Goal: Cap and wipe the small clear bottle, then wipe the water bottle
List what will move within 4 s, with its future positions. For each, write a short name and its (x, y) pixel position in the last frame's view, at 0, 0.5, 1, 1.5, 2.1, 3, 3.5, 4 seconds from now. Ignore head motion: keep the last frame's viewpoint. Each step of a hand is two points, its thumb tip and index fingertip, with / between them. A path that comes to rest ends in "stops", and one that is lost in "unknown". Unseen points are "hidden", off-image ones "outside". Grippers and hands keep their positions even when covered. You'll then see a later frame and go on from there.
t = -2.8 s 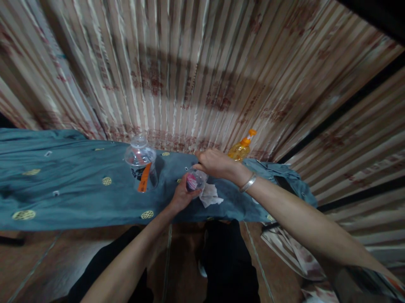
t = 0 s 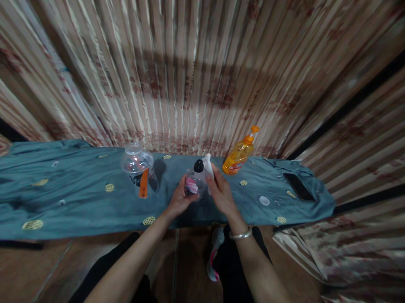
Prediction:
small clear bottle with pink label: (195, 181) (198, 180) (199, 181) (203, 183) (203, 186) (197, 184) (199, 185) (195, 178)
white tissue: (208, 167) (211, 178) (213, 169) (216, 167) (215, 180) (213, 175) (214, 179) (203, 190)
black bottle cap: (199, 166) (203, 166) (203, 167) (207, 169) (207, 168) (198, 173) (200, 178) (196, 162)
right hand: (206, 176)/(202, 166) (202, 190)/(210, 173) (196, 192)/(210, 171) (195, 192)/(214, 171) (195, 201)/(214, 179) (195, 197)/(211, 175) (221, 186)/(207, 171) (208, 180)/(198, 174)

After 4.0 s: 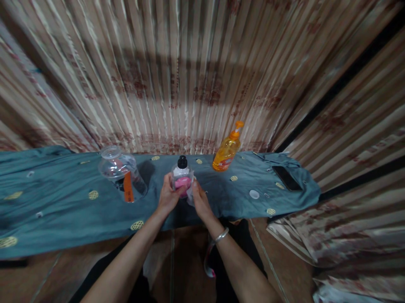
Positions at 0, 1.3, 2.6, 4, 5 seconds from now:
small clear bottle with pink label: (182, 178) (189, 179) (169, 173) (181, 181) (175, 170)
white tissue: (191, 190) hidden (188, 199) (192, 176) (191, 189)
black bottle cap: (182, 162) (189, 162) (162, 157) (185, 162) (170, 150)
right hand: (195, 180)/(186, 174) (183, 191)/(189, 173) (188, 187)/(185, 193) (189, 195)/(188, 176) (182, 192)/(193, 172)

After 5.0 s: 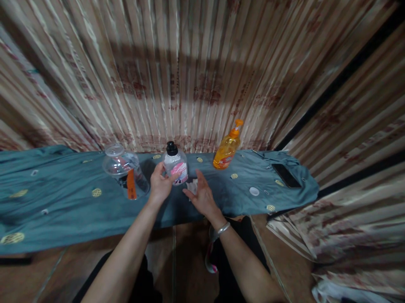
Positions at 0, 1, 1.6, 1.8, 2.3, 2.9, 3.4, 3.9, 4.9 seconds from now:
small clear bottle with pink label: (177, 167) (230, 167) (230, 166) (230, 167) (223, 174) stops
black bottle cap: (171, 148) (238, 154) (238, 151) (238, 150) (238, 152) (238, 152) (238, 152) (238, 152) hidden
large clear water bottle with orange label: (125, 173) (125, 173) (125, 173) (125, 173) (125, 173) (125, 173) (125, 173) (133, 166) (147, 173)
white bottle cap: (254, 191) (254, 191) (254, 191) (254, 191) (253, 191) (252, 191) (183, 187) (136, 155) (135, 159)
right hand: (184, 189)/(194, 170) (222, 175)/(235, 168) (221, 175)/(232, 166) (220, 175)/(235, 166) (235, 177)/(247, 168) (252, 191)/(252, 191) (180, 187)/(181, 187) (146, 158)/(135, 157) (149, 163)/(130, 159)

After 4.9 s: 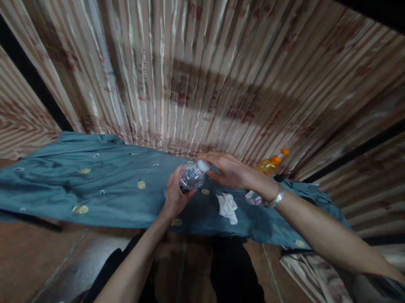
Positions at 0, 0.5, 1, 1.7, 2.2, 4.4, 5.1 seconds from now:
white tissue: (227, 207) (227, 207) (227, 207) (227, 207) (227, 207) (210, 177) (207, 171)
white bottle cap: (203, 166) (203, 168) (202, 168) (202, 168) (201, 168) (188, 155) (191, 171)
left hand: (193, 187)/(181, 166) (194, 188)/(183, 167) (195, 188)/(184, 168) (195, 188)/(183, 167) (194, 188)/(182, 167) (199, 188)/(187, 170) (202, 190)/(189, 173)
right hand: (208, 171)/(193, 164) (206, 174)/(196, 170) (197, 173)/(207, 173) (203, 176)/(200, 169) (199, 173)/(202, 167) (211, 170)/(200, 166) (205, 164)/(198, 159)

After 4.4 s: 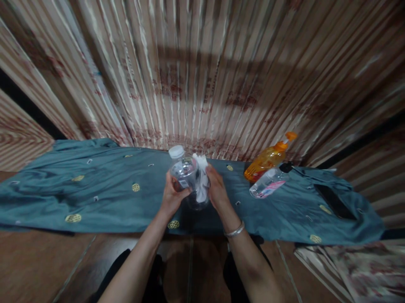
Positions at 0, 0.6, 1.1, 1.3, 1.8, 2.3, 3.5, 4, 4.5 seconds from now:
white tissue: (202, 174) (197, 168) (202, 182) (201, 173) (202, 195) (208, 174) (198, 195) (200, 200) (207, 168)
large clear water bottle with orange label: (189, 179) (187, 178) (186, 176) (190, 178) (187, 180) (192, 186) hidden (187, 192) (196, 195)
white bottle cap: (177, 152) (181, 170) (181, 158) (181, 163) (186, 152) (196, 158) hidden (185, 161) (200, 171)
left hand: (192, 187)/(180, 168) (197, 189)/(182, 172) (197, 185)/(182, 172) (200, 190)/(186, 176) (194, 185)/(180, 167) (198, 192)/(185, 168) unknown
right hand: (203, 166)/(193, 162) (196, 160)/(189, 155) (202, 171)/(196, 165) (200, 161)/(192, 160) (198, 176)/(195, 181) (207, 167)/(202, 170) (195, 179)/(196, 192) (196, 174)/(191, 186) (212, 171)/(205, 170)

